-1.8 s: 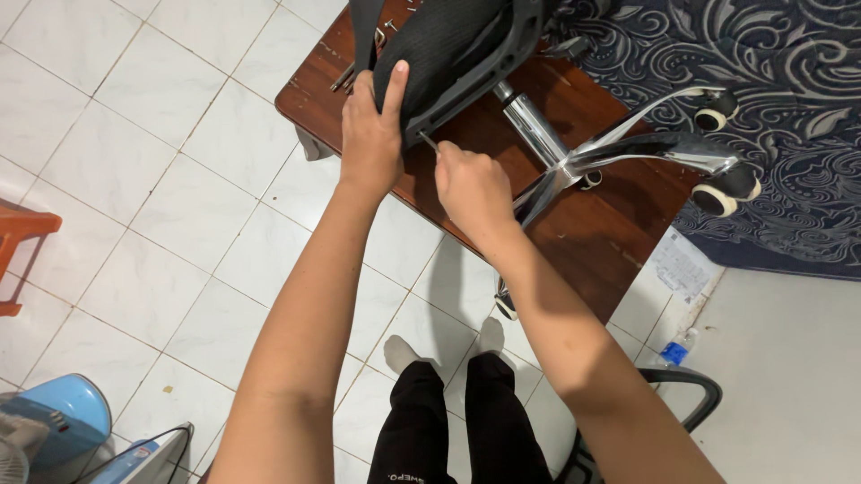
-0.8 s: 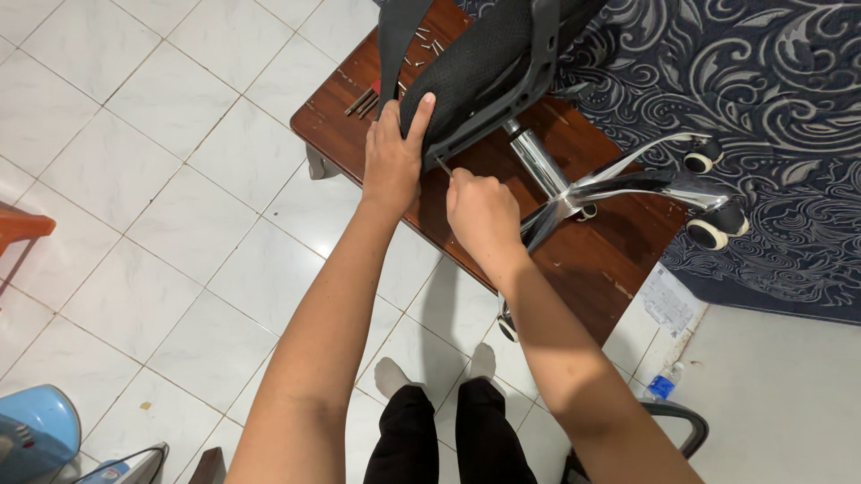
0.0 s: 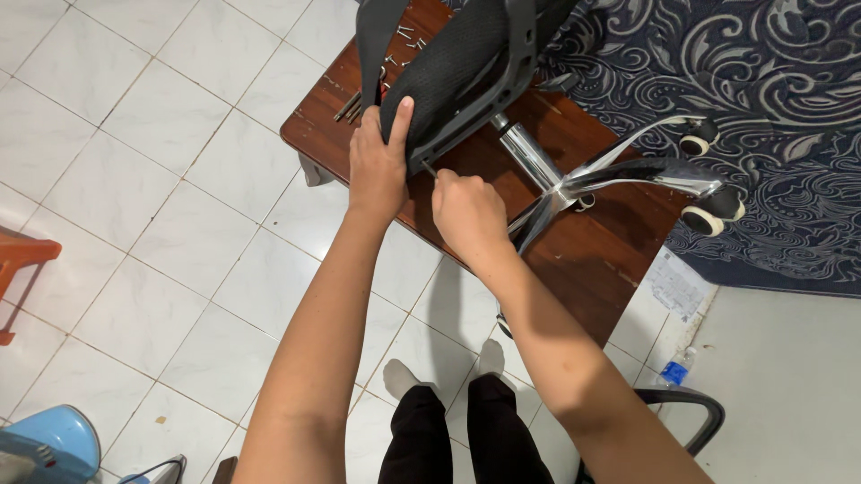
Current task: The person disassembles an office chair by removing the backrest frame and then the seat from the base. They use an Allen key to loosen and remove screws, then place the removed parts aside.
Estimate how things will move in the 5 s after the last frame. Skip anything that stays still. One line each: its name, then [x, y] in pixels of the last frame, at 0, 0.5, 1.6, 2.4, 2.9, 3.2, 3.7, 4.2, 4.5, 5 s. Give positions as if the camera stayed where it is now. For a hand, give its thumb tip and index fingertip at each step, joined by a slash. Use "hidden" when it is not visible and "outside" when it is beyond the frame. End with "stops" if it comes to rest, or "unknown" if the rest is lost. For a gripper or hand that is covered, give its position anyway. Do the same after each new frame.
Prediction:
long metal Allen key: [430, 171] [429, 168] [526, 103] [523, 99] [531, 134] [584, 9] outside outside outside outside
black plastic loop armrest frame: [471, 102] [471, 102] [471, 102] [471, 102] [459, 68] [456, 33] [435, 60] [476, 20] outside outside
office chair seat with chrome wheeled base: [527, 153] [529, 155] [501, 130] [490, 125] [498, 141] [512, 164] stops
left hand: [391, 159]/[407, 100] [391, 161]/[407, 100] [389, 160]/[408, 88] [384, 167]/[403, 93] [383, 169]/[398, 96] [387, 161]/[366, 106] [351, 135]/[360, 151] [363, 121]/[358, 135] [439, 145]/[333, 85] [768, 89]/outside
right hand: [437, 182]/[443, 191] [436, 179]/[442, 189] [539, 120]/[537, 122] [537, 118]/[532, 121] [547, 134]/[544, 136] [547, 67]/[569, 77] [483, 49]/[523, 20] outside outside outside

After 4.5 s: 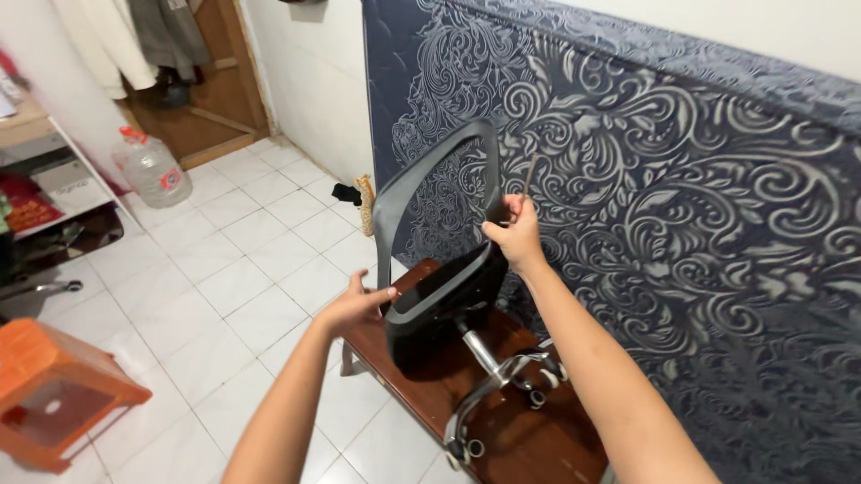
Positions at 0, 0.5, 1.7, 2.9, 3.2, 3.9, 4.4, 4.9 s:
long metal Allen key: [530, 176] [605, 201] [690, 310] [555, 216] [526, 248] [496, 304] [500, 307] [507, 310]
black plastic loop armrest frame: [439, 226] [480, 240] [454, 267] [458, 286] [452, 293] [453, 305] [464, 308] [468, 304]
left hand: [391, 290]/[363, 271] [426, 258]/[413, 240] [365, 268]/[307, 222] [422, 235]/[442, 195] [411, 260]/[445, 220] [428, 307]/[476, 285] [439, 328]/[486, 301] [445, 328]/[492, 304]
right hand: [485, 226]/[508, 208] [555, 263]/[585, 239] [614, 299]/[636, 303] [569, 243]/[584, 260] [552, 263]/[557, 254] [505, 312]/[511, 314] [512, 320]/[522, 325] [523, 321]/[528, 324]

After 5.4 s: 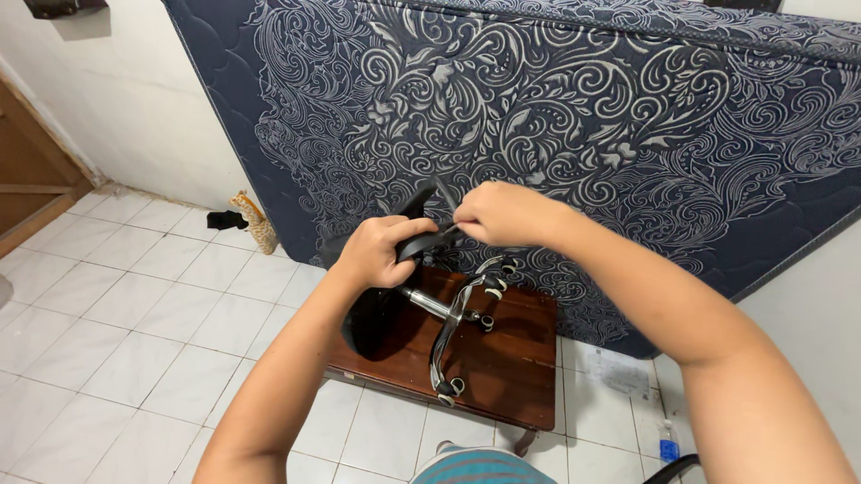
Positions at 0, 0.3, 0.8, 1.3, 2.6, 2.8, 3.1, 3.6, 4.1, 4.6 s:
long metal Allen key: [451, 229] [445, 226] [453, 234] [455, 227] [624, 193] [626, 195] [617, 191] [619, 245] [580, 244] hidden
black plastic loop armrest frame: [420, 237] [422, 235] [426, 240] [420, 241] [518, 257] [557, 243] [541, 246] [533, 246] [520, 258] [507, 259]
left hand: [408, 259]/[433, 225] [408, 254]/[433, 222] [413, 259]/[438, 228] [407, 256]/[431, 226] [437, 308]/[449, 277] [523, 309]/[512, 267] [548, 287]/[526, 266] [540, 287]/[520, 271] [538, 290]/[516, 277] [540, 290]/[516, 277]
right hand: [465, 229]/[466, 229] [456, 232]/[458, 231] [464, 234]/[464, 232] [472, 224]/[468, 222] [560, 225]/[591, 224] [564, 226]/[597, 225] [612, 224]/[616, 228] [643, 240]/[661, 248] [586, 255]/[599, 254] [590, 251]/[589, 244]

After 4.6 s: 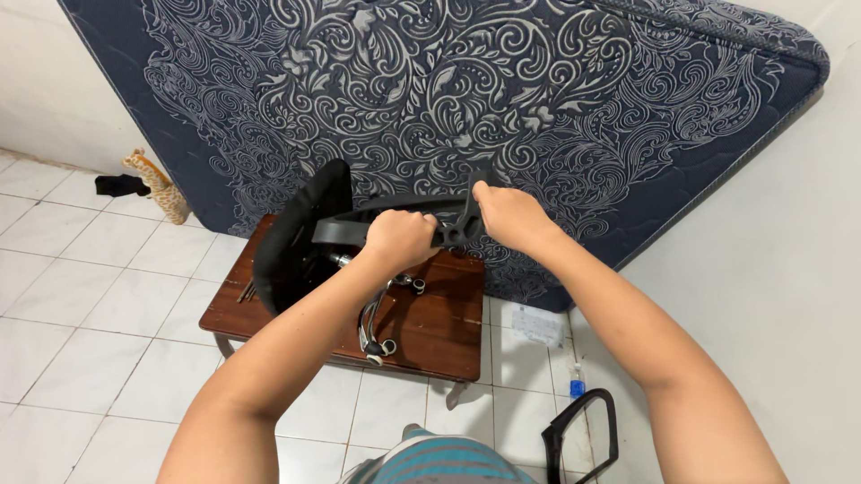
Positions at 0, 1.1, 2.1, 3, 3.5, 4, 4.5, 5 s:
long metal Allen key: hidden [491, 184] [539, 153] [802, 236] [849, 319] [852, 447] outside outside
black plastic loop armrest frame: [408, 215] [415, 215] [422, 226] [610, 246] [655, 285] [674, 360] outside outside
left hand: [440, 245]/[418, 233] [440, 247]/[418, 231] [438, 250]/[420, 234] [530, 239]/[524, 244] [572, 268]/[572, 265] [612, 322]/[636, 301] outside outside
right hand: [485, 203]/[484, 197] [501, 172]/[502, 167] [563, 157]/[557, 150] [758, 245]/[725, 227] [747, 315]/[766, 307] [742, 403]/[764, 418] outside outside

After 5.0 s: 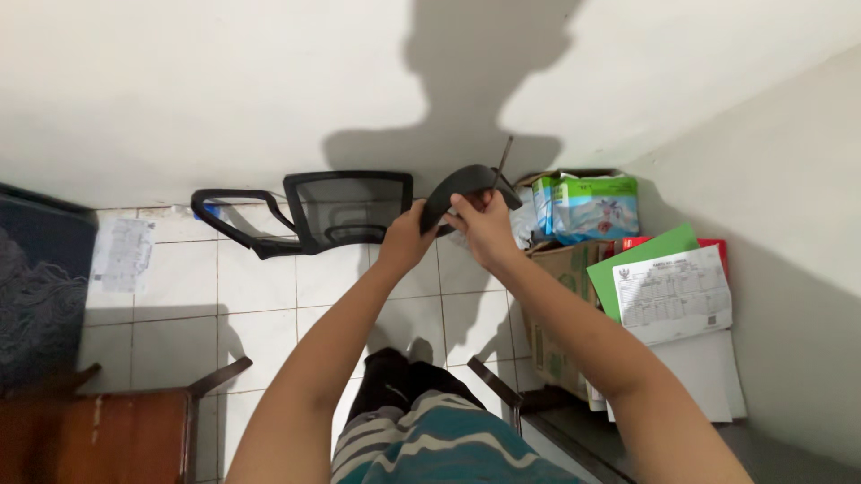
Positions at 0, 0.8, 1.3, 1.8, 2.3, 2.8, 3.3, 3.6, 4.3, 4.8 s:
long metal Allen key: [503, 161] [494, 170] [497, 159] [486, 151] [496, 155] [467, 162] [382, 144] [259, 154] outside outside
black plastic loop armrest frame: [464, 192] [456, 193] [463, 167] [458, 166] [455, 170] [423, 276] [423, 276] [423, 276] hidden hidden
left hand: [438, 230]/[426, 205] [434, 204]/[427, 189] [442, 176]/[440, 161] [441, 176]/[432, 155] [438, 182]/[428, 159] [337, 215]/[323, 196] [165, 300]/[134, 282] outside outside outside
right hand: [457, 196]/[466, 190] [471, 195]/[485, 189] [479, 177]/[493, 170] [476, 175]/[489, 167] [480, 183]/[496, 172] [451, 188]/[467, 178] [377, 175]/[384, 173] [265, 188]/[281, 189] outside outside

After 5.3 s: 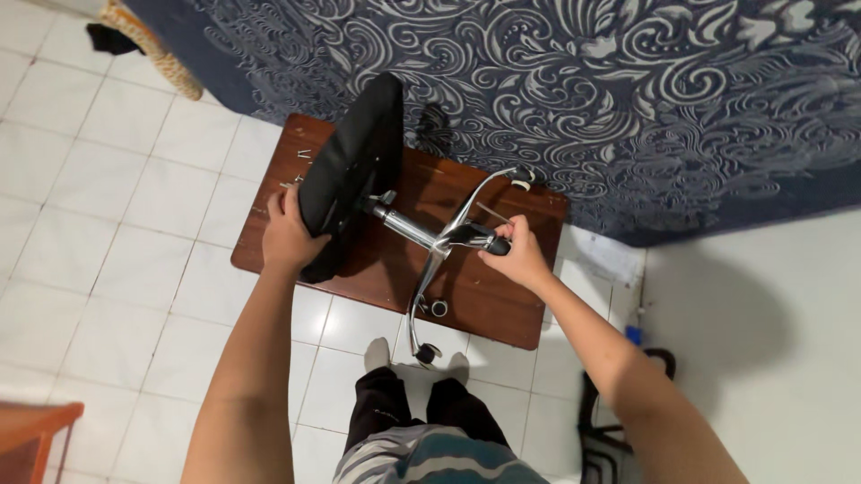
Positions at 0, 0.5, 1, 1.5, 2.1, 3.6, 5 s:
long metal Allen key: [492, 214] [510, 206] [501, 170] [353, 140] [282, 132] [586, 225] [449, 276]
office chair seat with chrome wheeled base: [406, 226] [412, 229] [453, 240] [426, 232] [388, 230] [400, 230] [383, 213]
left hand: [328, 239]/[294, 182] [328, 232]/[301, 189] [358, 246]/[326, 210] [328, 272]/[303, 244] [349, 289]/[350, 257] [323, 296]/[296, 272] [320, 292]/[303, 257]
right hand: [481, 253]/[507, 227] [490, 247]/[518, 226] [503, 222]/[527, 185] [394, 176]/[399, 140] [328, 149]/[320, 121] [581, 241]/[578, 245] [445, 305]/[467, 283]

